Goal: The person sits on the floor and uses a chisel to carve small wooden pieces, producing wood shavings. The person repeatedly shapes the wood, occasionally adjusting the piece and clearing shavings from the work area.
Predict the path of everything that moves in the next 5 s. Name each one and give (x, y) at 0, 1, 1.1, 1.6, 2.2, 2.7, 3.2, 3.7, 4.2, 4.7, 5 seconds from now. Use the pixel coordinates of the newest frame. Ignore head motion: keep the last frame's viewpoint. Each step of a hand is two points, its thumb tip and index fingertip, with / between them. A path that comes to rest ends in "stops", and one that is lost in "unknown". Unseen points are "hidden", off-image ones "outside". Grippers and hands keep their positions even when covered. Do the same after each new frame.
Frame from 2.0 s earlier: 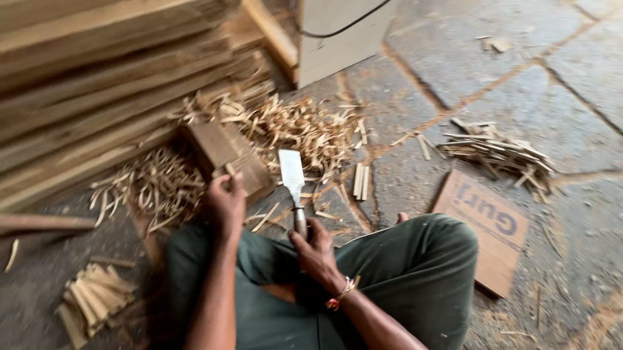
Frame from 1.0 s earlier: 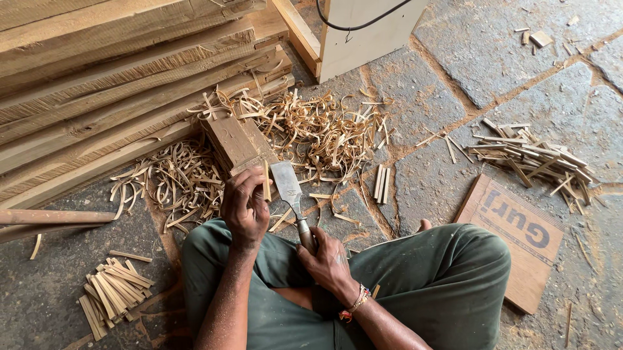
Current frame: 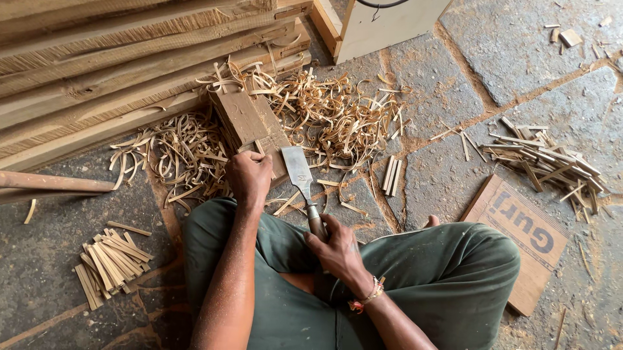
wide chisel with wooden handle: (309, 199) (313, 221) (313, 221) (308, 221) (305, 215) (300, 201) (291, 181) (288, 180) (304, 179) stops
small thin wooden strip: (260, 150) (252, 154) (252, 154) (252, 154) (252, 154) (252, 154) (252, 154) (257, 151) (261, 148) (234, 158) (264, 141)
left hand: (268, 156)/(264, 162) (345, 227)/(315, 225) (344, 225)/(312, 225) (342, 225)/(331, 215) (334, 206)/(339, 178) (329, 182)/(332, 163) (306, 150)/(306, 137) (254, 136)/(250, 139) (268, 153)/(261, 161) (244, 166)/(239, 169) (265, 155)/(260, 153)
right hand: (308, 235)/(319, 222) (335, 260)/(335, 241) (334, 259)/(334, 240) (329, 262)/(325, 243) (322, 249)/(319, 234) (314, 227)/(309, 217) (301, 204)/(298, 195) (300, 207)/(298, 199) (318, 205)/(316, 193) stops

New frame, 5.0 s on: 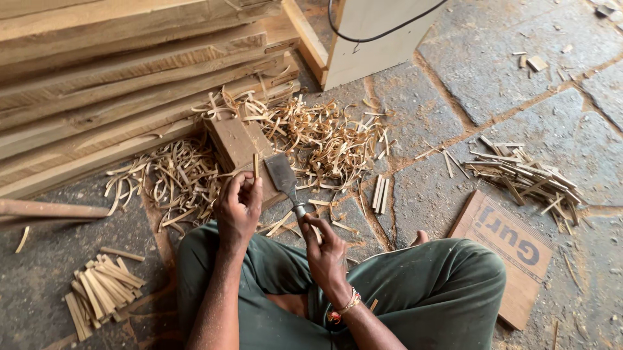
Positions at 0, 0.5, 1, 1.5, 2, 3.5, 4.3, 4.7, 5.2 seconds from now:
wide chisel with wooden handle: (295, 200) (296, 201) (294, 200) (300, 202) (307, 235) (285, 206) (306, 228) (306, 235) (303, 228)
left hand: (258, 179)/(253, 177) (259, 183)/(254, 188) (261, 176)/(258, 182) (291, 190)/(294, 186) (336, 233)/(313, 238) (274, 161)/(259, 146) (333, 231)/(326, 214) (337, 237)/(324, 227) (329, 232)/(331, 194)
right hand: (307, 226)/(305, 217) (306, 227)/(306, 220) (304, 227)/(304, 219) (318, 235)/(315, 223) (332, 272)/(328, 259) (303, 232)/(302, 225) (334, 268)/(331, 256) (333, 274)/(329, 263) (327, 263)/(325, 261)

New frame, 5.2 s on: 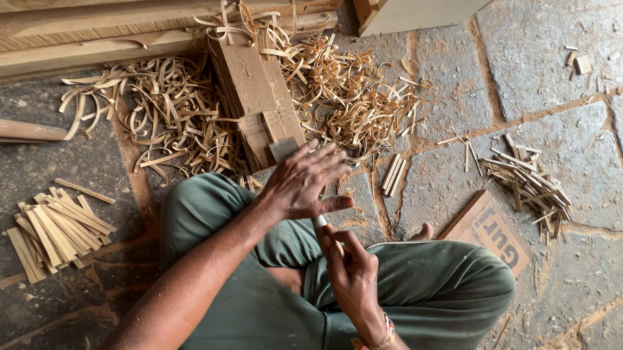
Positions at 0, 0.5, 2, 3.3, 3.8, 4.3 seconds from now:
wide chisel with wooden handle: (310, 198) (296, 170) (312, 175) (319, 186) (314, 218) (313, 217)
small thin wooden strip: (269, 129) (269, 129) (266, 135) (271, 145) stops
left hand: (341, 210)/(344, 163) (318, 145)/(320, 109) (253, 130)/(253, 133) (293, 131)/(284, 132) (352, 220)/(320, 219) (353, 216)/(323, 217)
right hand: (332, 243)/(330, 240) (314, 203)/(310, 197) (324, 208)/(322, 202) (338, 225)/(334, 212) (341, 258)/(335, 246) (340, 255)/(333, 248)

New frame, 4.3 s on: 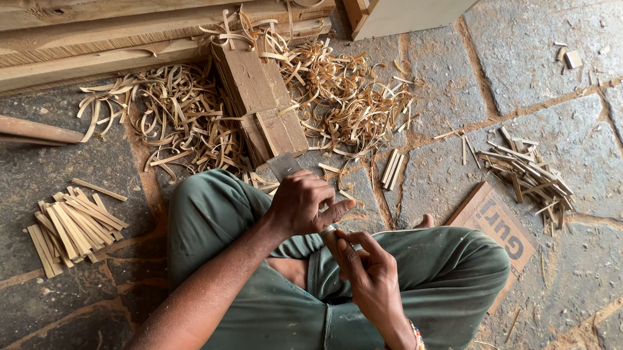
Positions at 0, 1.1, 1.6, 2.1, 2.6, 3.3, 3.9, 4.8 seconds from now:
wide chisel with wooden handle: (313, 209) (291, 173) (318, 162) (292, 168) (290, 169) (294, 167) (299, 165) (325, 137)
small thin wooden strip: (267, 134) hidden (267, 124) (285, 152) (388, 240) (264, 134) (239, 126) (264, 125)
left hand: (351, 205)/(323, 210) (317, 159)/(320, 124) (262, 129)/(251, 130) (253, 147)/(245, 145) (293, 176)/(287, 169) (245, 132)/(242, 135) (226, 125)/(219, 123) (242, 124)/(237, 122)
right hand: (341, 243)/(335, 238) (308, 203)/(306, 201) (333, 196)/(329, 188) (306, 198)/(306, 191) (296, 200)/(303, 188) (297, 201)/(308, 188) (299, 199)/(310, 187) (323, 169)/(329, 159)

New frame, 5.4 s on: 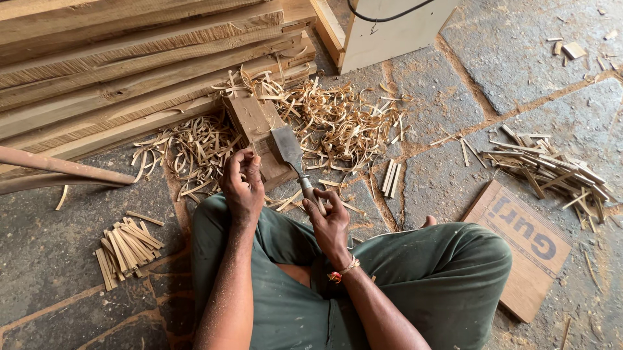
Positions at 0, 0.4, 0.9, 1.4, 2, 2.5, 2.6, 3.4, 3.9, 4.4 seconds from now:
wide chisel with wooden handle: (301, 173) (283, 175) (298, 179) (308, 176) (301, 183) (300, 183) (301, 183) (302, 184) (303, 184) (317, 194)
small thin wooden strip: (253, 151) (237, 147) (250, 153) (252, 153) (261, 159) (271, 161) (272, 162) (270, 159) (268, 152) (264, 150)
left hand: (256, 157)/(252, 153) (242, 156)/(238, 153) (250, 156)/(247, 153) (253, 157)/(249, 154) (257, 162)/(259, 155) (268, 161)/(271, 157) (269, 162)/(272, 159) (267, 159)/(265, 156) (269, 160)/(271, 166) (314, 173)/(316, 177)
right hand: (307, 202)/(316, 192) (297, 202)/(302, 190) (311, 206)/(313, 201) (317, 206)/(322, 199) (305, 211)/(315, 203) (305, 211)/(314, 204) (305, 211)/(314, 203) (306, 212)/(316, 204) (307, 213)/(316, 203) (335, 227)/(335, 215)

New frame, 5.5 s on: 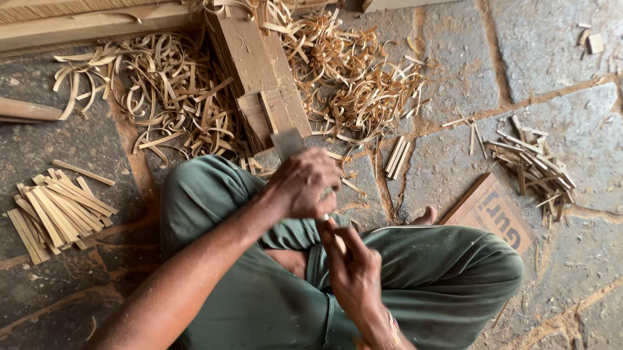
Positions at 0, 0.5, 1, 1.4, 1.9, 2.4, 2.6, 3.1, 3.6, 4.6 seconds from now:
wide chisel with wooden handle: (312, 196) (296, 158) (306, 142) (324, 142) (394, 128) (401, 130) (388, 129) (399, 128) (383, 124) (392, 131)
small thin wooden strip: (269, 113) (269, 113) hidden hidden hidden (351, 159) (375, 196) (377, 215) (369, 219) (294, 131)
left hand: (329, 194)/(329, 186) (316, 155)/(322, 134) (248, 109)/(247, 110) (290, 113)/(273, 103) (309, 131)/(308, 133) (338, 156)/(335, 140) (349, 190)/(350, 180) (347, 222)/(349, 207) (342, 217)/(345, 204) (281, 148)/(275, 148)
right hand: (328, 233)/(326, 232) (313, 190)/(312, 186) (321, 180)/(318, 169) (336, 176)/(332, 166) (392, 169)/(386, 158) (374, 167)/(386, 148) (363, 168)/(367, 153) (390, 163)/(371, 154) (370, 173)/(361, 165) (377, 173)/(366, 166)

